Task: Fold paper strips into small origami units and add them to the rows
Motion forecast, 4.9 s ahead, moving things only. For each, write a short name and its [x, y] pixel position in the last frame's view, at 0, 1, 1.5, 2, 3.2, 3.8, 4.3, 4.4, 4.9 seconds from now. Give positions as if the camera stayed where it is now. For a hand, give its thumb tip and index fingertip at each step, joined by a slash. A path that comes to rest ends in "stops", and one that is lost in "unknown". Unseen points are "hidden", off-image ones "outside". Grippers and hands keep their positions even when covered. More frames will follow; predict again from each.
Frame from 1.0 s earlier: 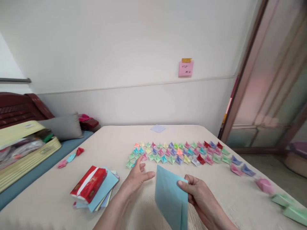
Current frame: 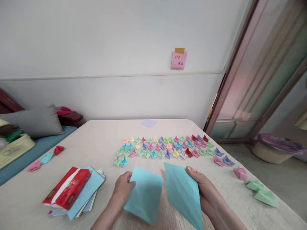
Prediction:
light blue paper sheet: [183, 194] [169, 195] [149, 188] [157, 192] [162, 193] [161, 194] [158, 197] [159, 197] [156, 196]
light blue paper sheet: [145, 194] [122, 190] stops
left hand: [136, 183]/[137, 178] [148, 185]/[159, 194] [140, 179]/[149, 176] [142, 185]/[149, 176] [149, 187]/[154, 184] [147, 185]/[153, 186] [152, 186]/[154, 190] [149, 182]/[156, 194] [151, 188]/[153, 194]
right hand: [183, 168]/[186, 173] [173, 179]/[180, 188] [169, 199]/[158, 188] [173, 193]/[166, 184] [171, 179]/[186, 192] [169, 179]/[183, 192] [159, 187]/[169, 199] [159, 187]/[171, 198] [159, 190]/[165, 199]

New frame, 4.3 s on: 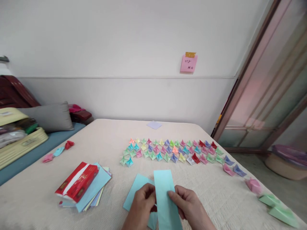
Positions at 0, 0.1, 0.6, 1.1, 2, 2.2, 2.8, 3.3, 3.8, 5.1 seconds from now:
light blue paper sheet: [166, 199] [168, 200] [164, 197] [156, 186] [158, 182] [159, 183] [163, 191] [167, 185] [163, 185] [164, 195]
left hand: [161, 187]/[161, 192] [158, 183]/[164, 196] [160, 189]/[161, 195] [153, 183]/[154, 186] [159, 188]/[162, 191] [161, 191]/[163, 192] [157, 188]/[156, 191] [158, 186]/[160, 195] [160, 192]/[153, 181] [161, 194]/[163, 197]
right hand: [167, 189]/[177, 203] [168, 189]/[179, 202] [168, 192]/[173, 202] [175, 195]/[168, 176] [171, 194]/[178, 198] [171, 196]/[173, 189] [167, 200]/[172, 206] [170, 192]/[168, 188] [172, 194]/[180, 200] [181, 201]/[176, 196]

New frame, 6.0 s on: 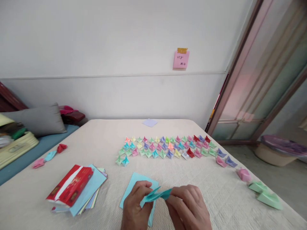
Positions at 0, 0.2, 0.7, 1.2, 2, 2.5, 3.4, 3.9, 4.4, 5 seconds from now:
light blue paper sheet: [157, 195] [157, 195] [158, 197] [157, 198] [160, 202] [159, 207] [158, 196] [158, 198] [160, 199] [159, 190]
left hand: [154, 193]/[156, 196] [154, 193]/[156, 197] [152, 197]/[156, 198] [152, 197]/[156, 200] [152, 201]/[163, 193] [146, 212]/[158, 220] [147, 203]/[154, 207] [159, 200]/[153, 201] [158, 193]/[153, 185] [155, 196]/[155, 182]
right hand: [172, 197]/[166, 201] [172, 197]/[168, 198] [171, 195]/[167, 196] [171, 196]/[165, 195] [166, 195]/[164, 208] [159, 212]/[165, 224] [166, 202]/[174, 210] [164, 203]/[175, 207] [166, 202]/[172, 200] [165, 194]/[168, 183]

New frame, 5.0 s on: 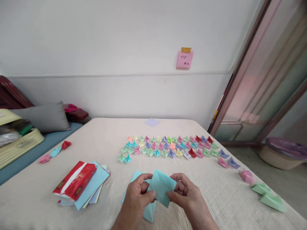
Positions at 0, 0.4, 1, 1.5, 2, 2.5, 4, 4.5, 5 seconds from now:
light blue paper sheet: [162, 187] [161, 187] [162, 188] [167, 191] [166, 194] [163, 198] [162, 191] stops
left hand: [158, 193]/[157, 179] [156, 192]/[154, 174] [156, 195]/[157, 174] [157, 200]/[165, 189] [158, 199]/[161, 185] [160, 193]/[163, 193] [151, 193]/[156, 201] [149, 194]/[154, 202] [149, 194]/[154, 206]
right hand: [167, 192]/[170, 181] [169, 188]/[171, 187] [172, 189]/[170, 178] [172, 192]/[168, 175] [167, 196]/[166, 200] [165, 195]/[161, 195] [173, 199]/[166, 199] [170, 199]/[163, 191] [171, 195]/[173, 190]

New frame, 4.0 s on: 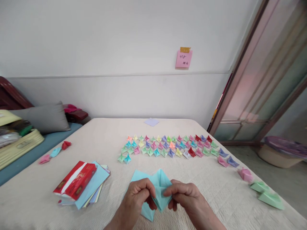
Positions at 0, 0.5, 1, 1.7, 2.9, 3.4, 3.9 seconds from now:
light blue paper sheet: [161, 190] [161, 190] [161, 190] [163, 196] [172, 189] [169, 189] [168, 191]
left hand: [150, 192]/[156, 199] [149, 192]/[153, 200] [149, 192]/[154, 204] [150, 195]/[151, 208] [164, 200]/[156, 183] [163, 195]/[157, 201] [160, 194]/[156, 201]
right hand: [172, 198]/[165, 198] [169, 197]/[163, 190] [170, 193]/[172, 188] [165, 195]/[172, 202] [168, 187]/[168, 190] [166, 187]/[169, 193] [165, 187]/[170, 198]

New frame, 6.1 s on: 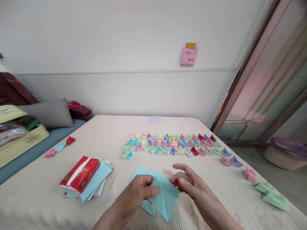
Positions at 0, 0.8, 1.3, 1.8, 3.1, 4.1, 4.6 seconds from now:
light blue paper sheet: [164, 195] [162, 202] [168, 194] [164, 189] [170, 197] [166, 194] [164, 193]
left hand: [160, 188]/[161, 192] [161, 194]/[161, 182] [161, 179]/[165, 185] [163, 190]/[162, 195] [166, 193]/[162, 197] [167, 188]/[165, 191] [162, 188]/[162, 195]
right hand: [174, 178]/[171, 172] [173, 198]/[164, 188] [170, 194]/[168, 198] [168, 190]/[171, 193] [173, 195]/[173, 191] [171, 188]/[166, 187] unknown

